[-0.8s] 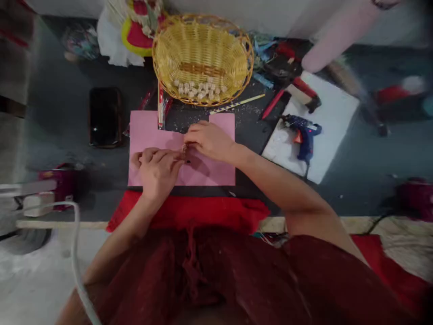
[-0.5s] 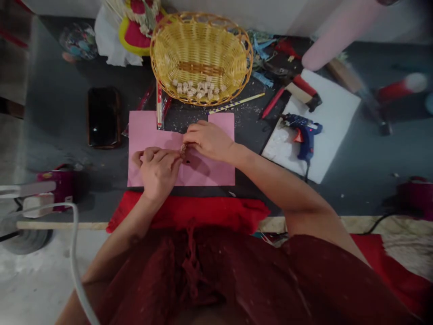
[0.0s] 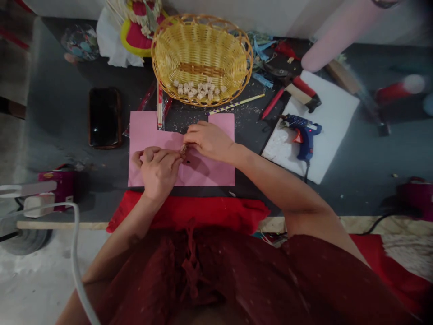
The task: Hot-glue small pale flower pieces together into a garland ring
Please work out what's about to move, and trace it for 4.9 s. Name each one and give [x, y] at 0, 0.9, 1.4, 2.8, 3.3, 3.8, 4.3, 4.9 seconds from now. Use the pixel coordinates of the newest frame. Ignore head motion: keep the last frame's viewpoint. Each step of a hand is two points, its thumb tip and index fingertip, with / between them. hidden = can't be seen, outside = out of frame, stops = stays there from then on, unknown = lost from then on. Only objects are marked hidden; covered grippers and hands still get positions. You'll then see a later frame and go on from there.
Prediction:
left hand: [181, 156]/[180, 158] [185, 158]/[180, 159] [183, 156]/[180, 160] [184, 156]/[181, 160] [186, 158]/[181, 159] [169, 166]/[167, 160] [156, 171]/[159, 163] [159, 162]/[161, 159]
right hand: [188, 143]/[186, 147] [189, 143]/[185, 147] [189, 142]/[185, 147] [189, 143]/[186, 147] [188, 143]/[186, 147] [189, 143]/[184, 141] [214, 155]/[207, 145] [194, 214]/[190, 199]

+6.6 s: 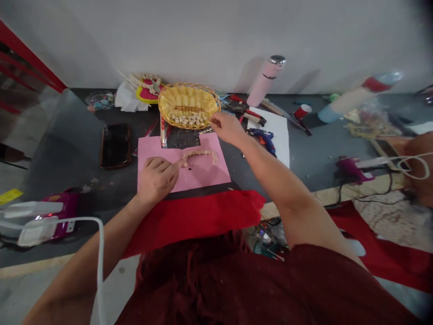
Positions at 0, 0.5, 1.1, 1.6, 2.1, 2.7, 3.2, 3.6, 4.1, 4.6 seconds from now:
small pale flower piece: hidden hidden [214, 151] [216, 167] [200, 169] [190, 167] stops
left hand: [175, 169]/[183, 163] [171, 165]/[175, 156] [172, 166]/[177, 161] [191, 179]/[198, 179] [173, 172]/[184, 164] [174, 172]/[181, 170] [173, 172]/[180, 171] [174, 173]/[181, 171] [173, 172]/[180, 171] [181, 175]/[184, 171]
right hand: [214, 125]/[209, 123] [197, 122]/[201, 125] [217, 155]/[214, 151] [216, 171]/[217, 167] [202, 170]/[201, 171] [189, 168]/[193, 168] stops

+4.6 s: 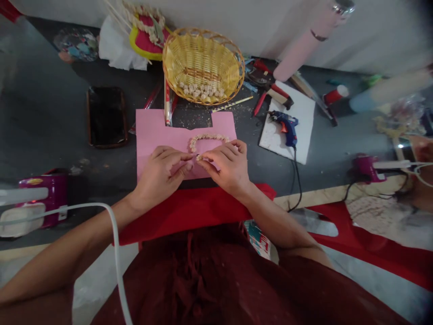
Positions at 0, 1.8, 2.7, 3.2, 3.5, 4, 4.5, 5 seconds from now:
blue hot glue gun: [288, 124] hidden [246, 186] [243, 185] [244, 184] [244, 184] [255, 175] hidden
small pale flower piece: [198, 157] [202, 185] [199, 186] [198, 186] [198, 186] [197, 186] [200, 184] [208, 180]
left hand: [192, 165]/[194, 160] [204, 190]/[201, 183] [199, 191]/[199, 184] unknown

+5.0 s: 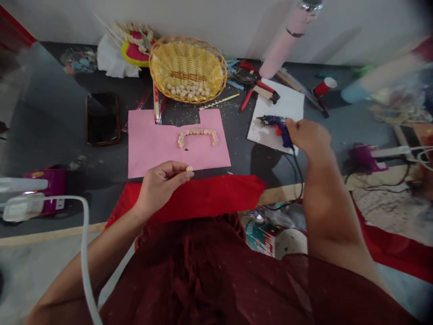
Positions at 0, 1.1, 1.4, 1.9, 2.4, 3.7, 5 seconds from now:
small pale flower piece: [190, 169] [177, 145] hidden hidden hidden hidden hidden
left hand: [193, 174]/[189, 169] [176, 150]/[179, 145] [175, 140]/[181, 137] [178, 142]/[182, 142] stops

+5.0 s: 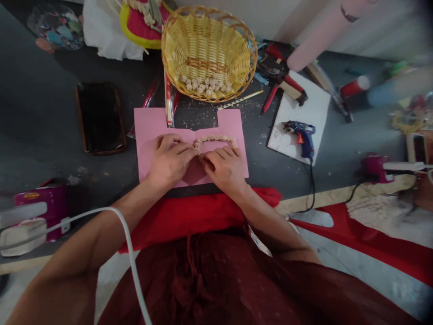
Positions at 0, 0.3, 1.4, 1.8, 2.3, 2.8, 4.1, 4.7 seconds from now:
left hand: [196, 152]/[199, 153] [196, 152]/[199, 152] [195, 153]/[199, 152] [185, 147]/[192, 145] [188, 159]/[196, 133] [198, 159]/[200, 134] [230, 142]/[233, 137] [217, 99]/[217, 94]
right hand: [202, 158]/[206, 159] [201, 158]/[206, 160] [207, 162]/[211, 157] [247, 168]/[254, 179] [240, 187]/[231, 179] [249, 165]/[244, 157] [241, 152]/[237, 151] [246, 151]/[246, 159]

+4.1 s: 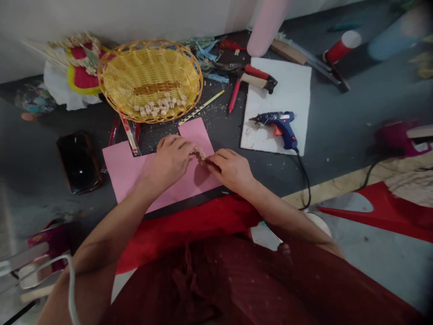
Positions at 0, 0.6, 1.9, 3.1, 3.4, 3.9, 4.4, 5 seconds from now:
small pale flower piece: hidden hidden hidden [224, 191] [263, 177] [208, 179] stops
left hand: [194, 156]/[198, 149] [160, 125]/[163, 118] [199, 183]/[199, 174] [201, 191]/[203, 189] [177, 215]/[182, 210] [161, 193]/[159, 170] [165, 187]/[163, 159] [163, 170]/[167, 149]
right hand: [208, 163]/[207, 161] [212, 161]/[215, 168] [208, 187]/[199, 182] [227, 195]/[222, 190] [260, 182]/[260, 173] [212, 184]/[209, 179] stops

